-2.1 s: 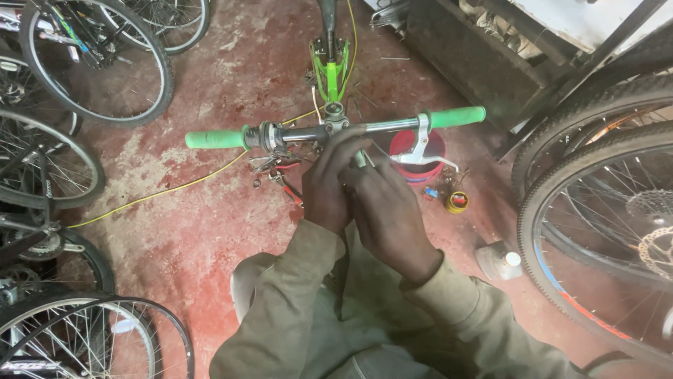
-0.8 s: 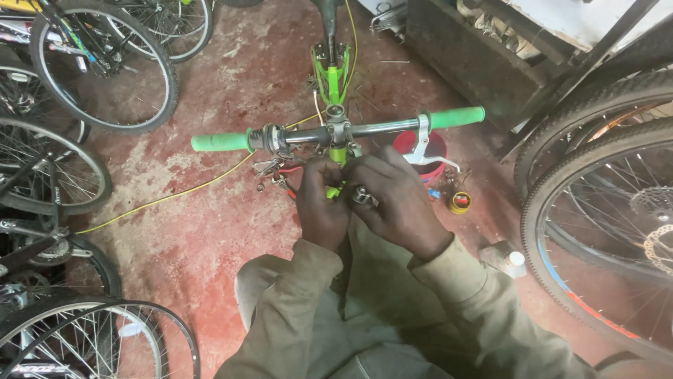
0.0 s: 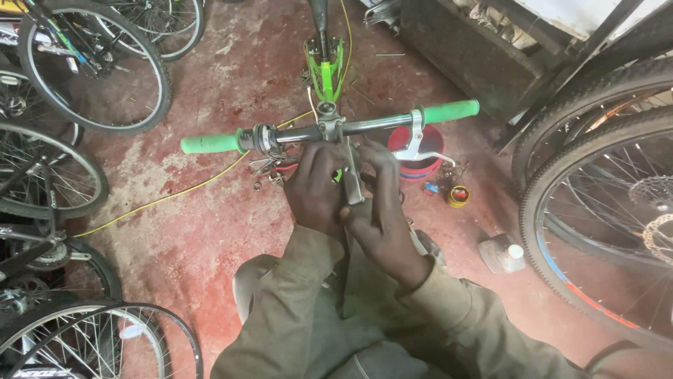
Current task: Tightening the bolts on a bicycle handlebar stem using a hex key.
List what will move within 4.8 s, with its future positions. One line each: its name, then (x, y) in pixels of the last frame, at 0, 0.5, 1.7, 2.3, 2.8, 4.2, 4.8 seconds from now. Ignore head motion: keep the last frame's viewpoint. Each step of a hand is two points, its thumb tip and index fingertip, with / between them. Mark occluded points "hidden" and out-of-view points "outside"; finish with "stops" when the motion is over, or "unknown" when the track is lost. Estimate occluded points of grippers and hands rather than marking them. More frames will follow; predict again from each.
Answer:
silver folding hex key set: (351, 177) (359, 191) (336, 192) (337, 183) (331, 164) (340, 151) (348, 171)
left hand: (361, 187)/(342, 167) (350, 174)/(350, 193) (327, 205)/(345, 202) (327, 203)/(345, 203) (309, 201)/(323, 198) (336, 143)/(321, 119) (327, 148)/(318, 123)
right hand: (342, 204)/(354, 148) (338, 154)/(322, 141) (318, 150)/(317, 164) (331, 151)/(318, 155) (321, 147)/(339, 139) (335, 152)/(331, 144) (340, 174)/(338, 178)

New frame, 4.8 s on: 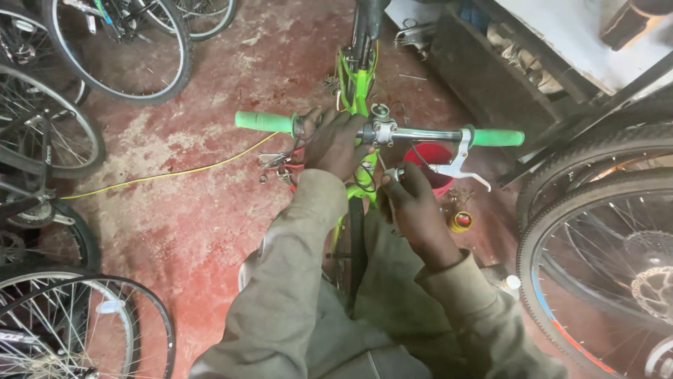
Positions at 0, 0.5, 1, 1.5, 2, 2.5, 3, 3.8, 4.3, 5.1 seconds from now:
silver folding hex key set: (395, 175) (386, 186) (372, 201) (371, 187) (370, 173) (375, 184) (382, 198) (376, 202) (395, 195) (396, 207)
left hand: (367, 151)/(364, 126) (369, 150)/(365, 126) (372, 151)/(365, 128) (357, 152)/(350, 129) (359, 153)/(352, 130) (372, 185)/(410, 141) (381, 189)/(391, 175) (375, 209)/(391, 184) (401, 212)/(393, 185) (391, 197)/(412, 183)
right hand: (387, 176)/(382, 180) (384, 166)/(382, 172) (381, 162)/(376, 167) (358, 174)/(361, 160) (360, 176)/(358, 155) (391, 192)/(381, 175) (363, 208)/(373, 179) (370, 209)/(383, 196) (392, 216)/(391, 225) (401, 208)/(396, 198)

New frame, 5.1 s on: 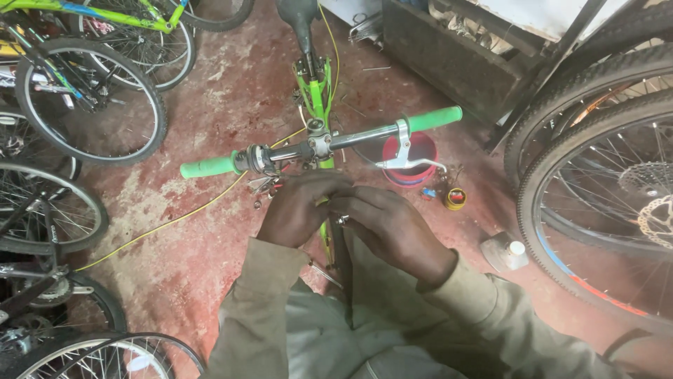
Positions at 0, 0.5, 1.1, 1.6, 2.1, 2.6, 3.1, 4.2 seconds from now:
silver folding hex key set: (341, 216) (342, 203) (330, 206) (332, 203) (330, 193) (341, 191) (331, 208) (343, 200)
left hand: (342, 204)/(357, 187) (360, 177)/(349, 186) (332, 189)/(337, 179) (340, 199)/(341, 188) (331, 189)/(330, 189) (340, 192)/(341, 173) (334, 182)/(339, 181) (346, 201)/(342, 185)
right hand: (338, 218)/(330, 210) (328, 218)/(342, 201) (325, 218)/(326, 191) (323, 224)/(328, 213) (332, 219)/(327, 213) (352, 218)/(336, 212) (324, 232)/(329, 188) (342, 223)/(333, 212)

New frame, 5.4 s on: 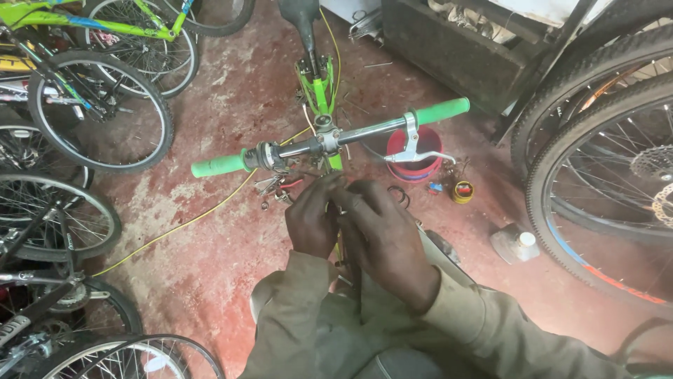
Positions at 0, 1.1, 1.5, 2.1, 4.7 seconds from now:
silver folding hex key set: (341, 206) (348, 197) (334, 209) (336, 193) (371, 176)
right hand: (343, 218)/(330, 196) (339, 230)/(341, 238) (329, 223)/(337, 193) (344, 220)/(328, 203) (341, 177)/(336, 166)

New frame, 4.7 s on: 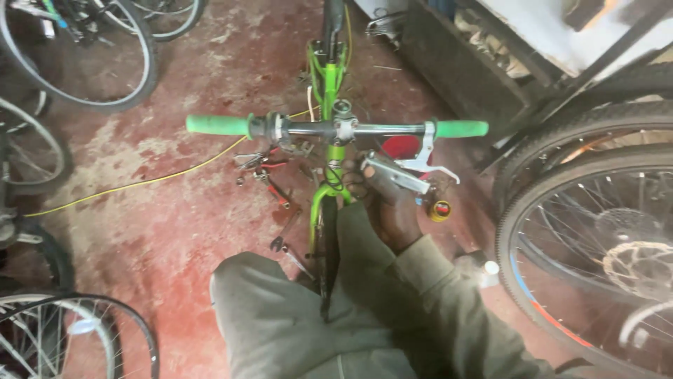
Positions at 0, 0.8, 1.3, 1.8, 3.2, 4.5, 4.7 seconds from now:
silver folding hex key set: (396, 174) (425, 169) (414, 161) hidden (381, 197) (386, 183) (382, 190)
right hand: (366, 167)/(361, 155) (392, 154)/(390, 147) (376, 157)/(377, 154) (373, 164)/(372, 159) (369, 171)/(372, 159) (384, 213)/(397, 183) (373, 208)/(378, 188)

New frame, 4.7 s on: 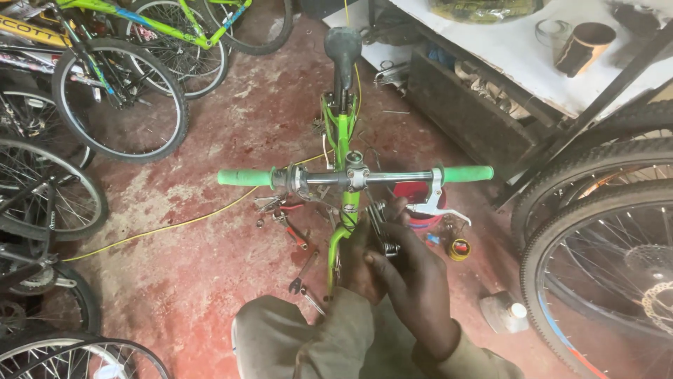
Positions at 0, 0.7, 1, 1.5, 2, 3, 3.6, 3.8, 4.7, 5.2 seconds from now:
silver folding hex key set: (383, 234) (397, 238) (414, 240) (400, 265) (342, 239) (420, 272) (403, 267) (389, 301) (381, 250) (382, 238)
left hand: (368, 214)/(400, 204) (390, 229)/(399, 225) (396, 234)/(395, 225) (398, 238)/(402, 235) (362, 233)/(361, 232) (400, 288)/(405, 264) (365, 271)/(362, 261) (371, 263)/(389, 255) (371, 209)/(379, 215) (372, 204)/(376, 207)
right hand: (374, 253)/(378, 233) (395, 246)/(404, 224) (406, 247)/(403, 238) (390, 267)/(383, 261) (385, 274)/(381, 255) (392, 276)/(375, 245) (383, 273)/(373, 257) (383, 311)/(357, 287) (377, 274)/(381, 250) (386, 261)/(385, 240)

